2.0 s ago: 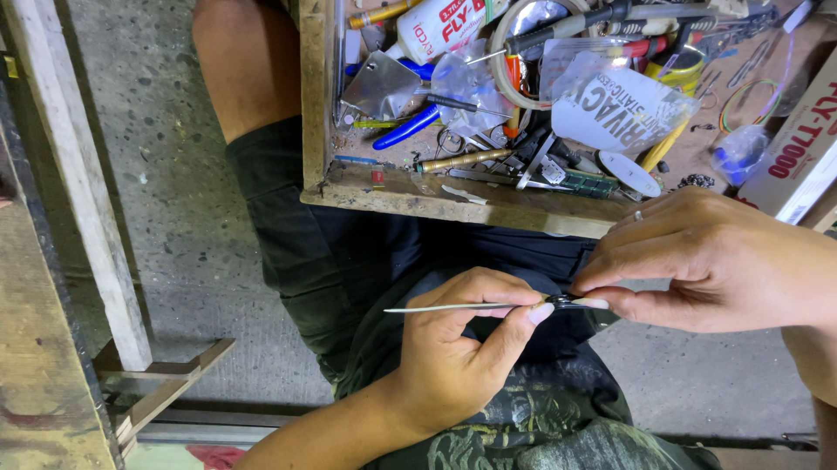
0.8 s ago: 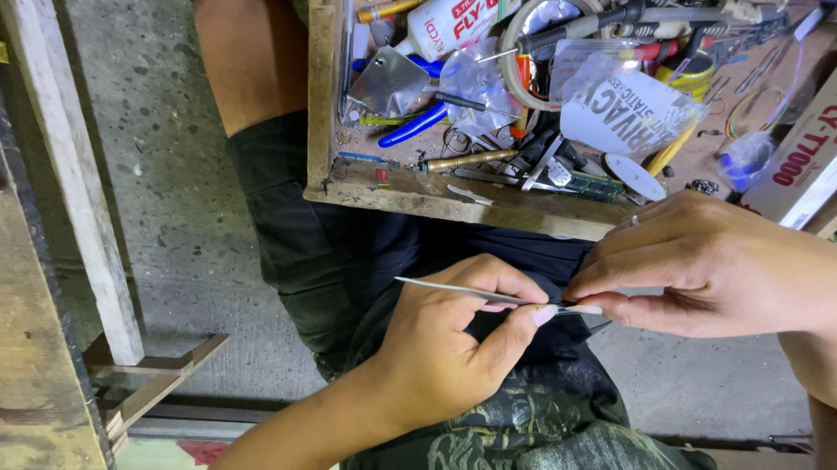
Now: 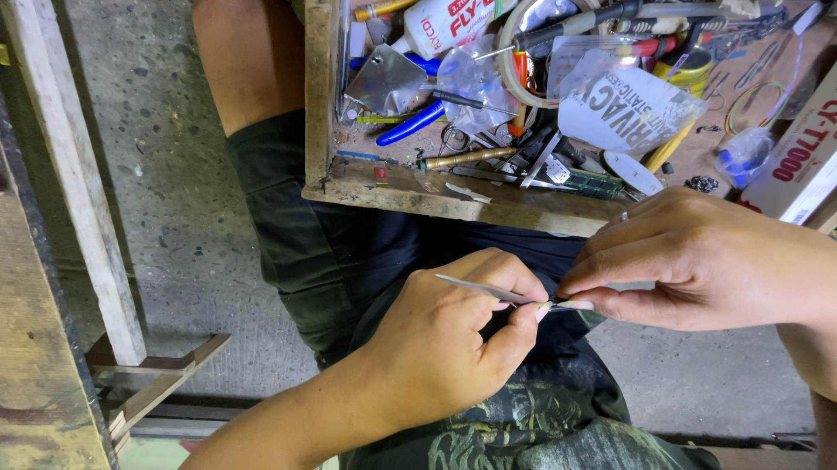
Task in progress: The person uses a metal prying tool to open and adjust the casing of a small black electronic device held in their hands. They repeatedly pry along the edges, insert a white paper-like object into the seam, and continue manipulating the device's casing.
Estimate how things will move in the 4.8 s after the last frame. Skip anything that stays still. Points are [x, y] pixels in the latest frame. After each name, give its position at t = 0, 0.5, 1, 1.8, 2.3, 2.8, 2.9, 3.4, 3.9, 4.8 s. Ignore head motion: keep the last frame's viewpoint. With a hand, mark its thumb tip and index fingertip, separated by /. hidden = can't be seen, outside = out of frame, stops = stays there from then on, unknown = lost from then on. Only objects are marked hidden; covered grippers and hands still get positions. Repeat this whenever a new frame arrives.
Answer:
black smartphone: [547, 333] [547, 333] [544, 330] [543, 326] [542, 329] [531, 325] [530, 326] [523, 329] [526, 333] [523, 336]
thin flat metal prying tool: [492, 291] [484, 294] [468, 298] [462, 289] [467, 277] [405, 195] [435, 152] [448, 121] stops
left hand: [534, 311]/[531, 308] [534, 317]/[528, 308] [532, 317]/[524, 303] [532, 298]/[522, 293] [534, 301]/[530, 296] [486, 232]/[471, 216] [459, 217]/[445, 189] [533, 298]/[546, 282] [538, 299]/[548, 289] [528, 309]/[529, 292]
right hand: [602, 309]/[569, 296] [601, 309]/[570, 297] [606, 302]/[576, 292] [598, 297]/[567, 287] [603, 297]/[572, 288] [605, 283]/[583, 276] [605, 283]/[582, 275] [597, 293]/[568, 282] [600, 300]/[573, 289] [596, 302]/[565, 294]

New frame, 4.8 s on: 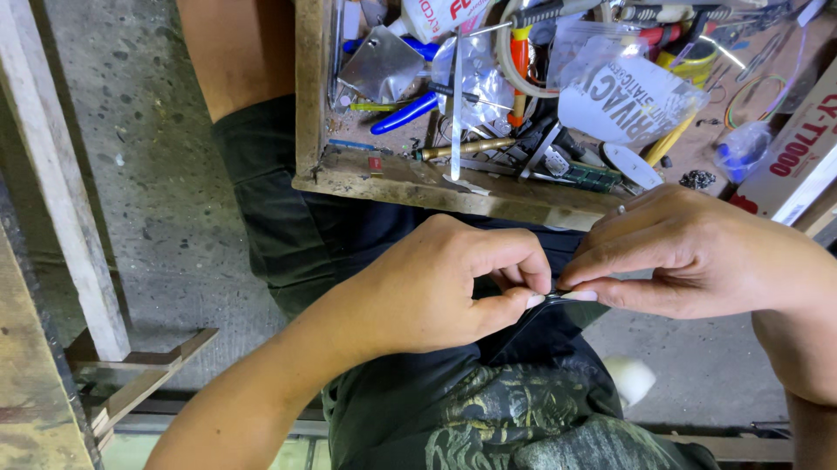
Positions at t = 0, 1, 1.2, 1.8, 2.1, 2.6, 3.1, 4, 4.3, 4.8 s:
black smartphone: [523, 332] [534, 326] [535, 326] [532, 316] [529, 313] [542, 313] [549, 311] stops
white plastic sheet printed PRIVACY: [626, 98] [626, 98] [626, 98] [561, 92] [542, 166] [556, 214] [576, 256] [550, 247] [550, 252] [535, 250]
left hand: [529, 304]/[532, 286] [561, 139]/[596, 85] [595, 91]/[638, 22] [508, 171]/[519, 152] [510, 257]/[522, 226] [533, 281]/[524, 262] [537, 293]/[529, 278] [530, 297]/[514, 292] [530, 297]/[514, 297] [528, 298]/[509, 291]
right hand: [598, 298]/[567, 290] [595, 282]/[569, 272] [599, 285]/[572, 275] [597, 277]/[566, 267] [597, 276]/[566, 264] [603, 281]/[570, 266] [604, 280]/[573, 268] [598, 283]/[566, 266] [599, 281]/[569, 267] [602, 276]/[568, 264]

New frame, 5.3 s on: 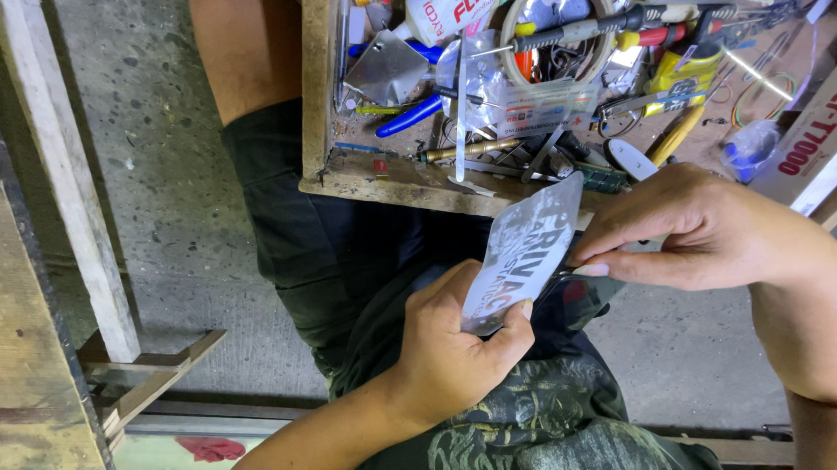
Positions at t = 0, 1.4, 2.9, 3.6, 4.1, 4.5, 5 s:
black smartphone: [547, 303] [551, 301] [546, 299] [546, 298] [530, 310] [533, 316] [534, 321]
white plastic sheet printed PRIVACY: [523, 253] [544, 242] [532, 266] [489, 250] [441, 81] stops
left hand: [525, 307]/[510, 293] [534, 292]/[512, 290] [523, 308]/[501, 309] [513, 294]/[512, 275] [534, 248]/[530, 203] [553, 284]/[568, 267] [555, 286]/[572, 276]
right hand: [606, 269]/[578, 262] [611, 269]/[579, 258] [612, 261]/[586, 252] [624, 256]/[602, 246] [618, 266]/[591, 260] [617, 268]/[589, 262] [613, 278]/[588, 273]

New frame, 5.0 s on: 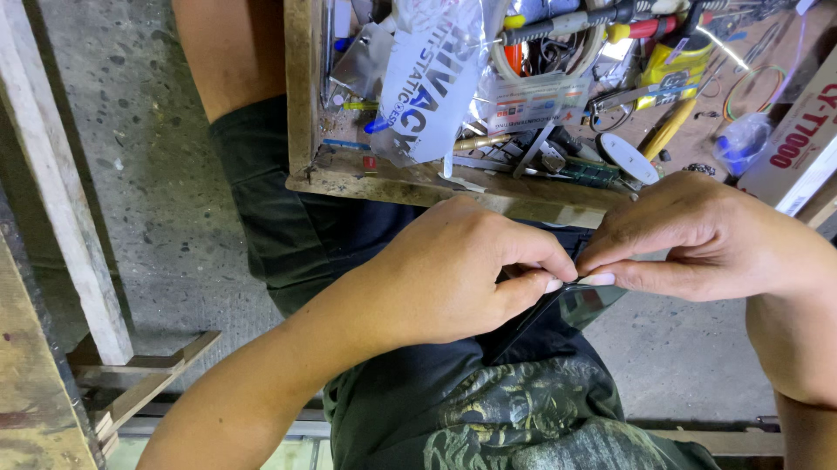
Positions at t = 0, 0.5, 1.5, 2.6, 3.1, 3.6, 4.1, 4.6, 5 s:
black smartphone: [531, 324] [530, 324] [544, 332] [575, 299] [599, 286] [586, 315] [568, 318] [572, 333] [579, 331]
left hand: [550, 289]/[568, 278] [556, 284]/[574, 273] [558, 307]/[570, 295] [568, 341]/[570, 323] [612, 300]/[609, 278] [615, 295]/[608, 278] [626, 297]/[616, 281] [642, 313]/[626, 297] [651, 310]/[631, 296]
right hand: [611, 278]/[585, 273] [620, 278]/[592, 273] [608, 298]/[579, 294] [525, 332]/[578, 238] [555, 313]/[601, 226] [565, 344]/[607, 241] [607, 307]/[590, 244] [626, 293]/[582, 241] [629, 283]/[573, 242]

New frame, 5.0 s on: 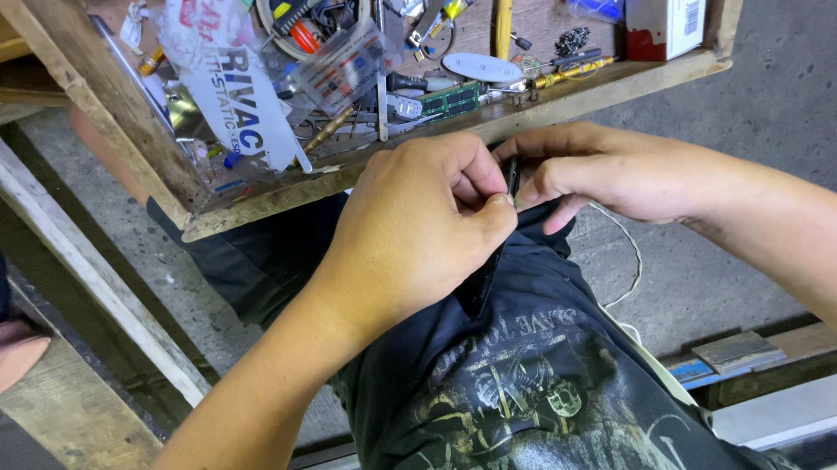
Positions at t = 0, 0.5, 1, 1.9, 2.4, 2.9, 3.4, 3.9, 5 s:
black smartphone: [492, 255] [496, 248] [513, 203] [496, 237] [503, 207] [503, 208] [492, 244] [479, 271] [486, 271]
left hand: [510, 201]/[491, 197] [506, 205]/[490, 205] [514, 213]/[494, 207] [495, 217]/[486, 211] [501, 230]/[487, 204] [502, 226]/[491, 212] [494, 220]/[487, 195] [504, 213]/[493, 189] [506, 195]/[499, 178]
right hand: [533, 179]/[487, 165] [533, 186]/[480, 173] [532, 193]/[477, 182] [522, 197]/[473, 181] [516, 204]/[472, 184] [515, 200]/[469, 193] [522, 193]/[468, 166] [531, 228]/[495, 173] [529, 205]/[489, 170]

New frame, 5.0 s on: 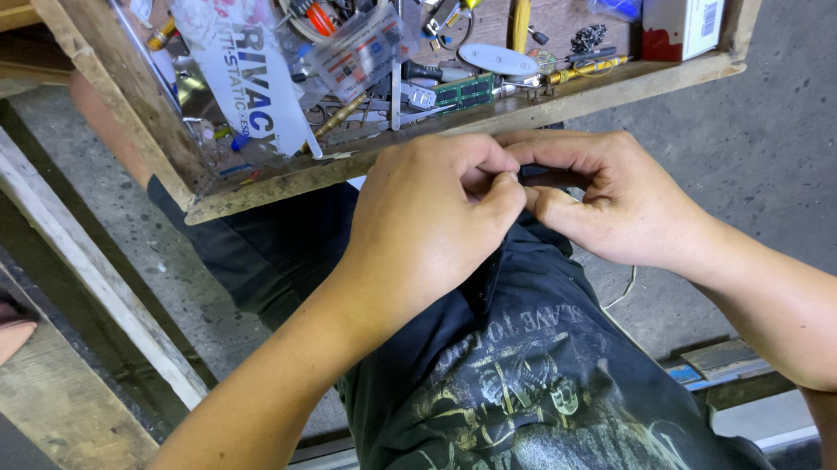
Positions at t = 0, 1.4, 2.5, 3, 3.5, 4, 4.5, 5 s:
black smartphone: [492, 264] [502, 223] [498, 221] [499, 222] [493, 223] [497, 228] [493, 252] [490, 265]
left hand: [515, 185]/[508, 168] [498, 264]/[492, 213] [492, 252]/[484, 212] [493, 246]/[486, 213] [490, 234]/[478, 207] [488, 274]/[479, 237] [484, 237]/[484, 193] [481, 247]/[478, 210]
right hand: [537, 197]/[497, 162] [528, 187]/[502, 161] [520, 190]/[494, 166] [519, 193]/[495, 165] [515, 190]/[494, 164] [521, 186]/[496, 164] [520, 225]/[491, 176] [507, 259]/[490, 193]

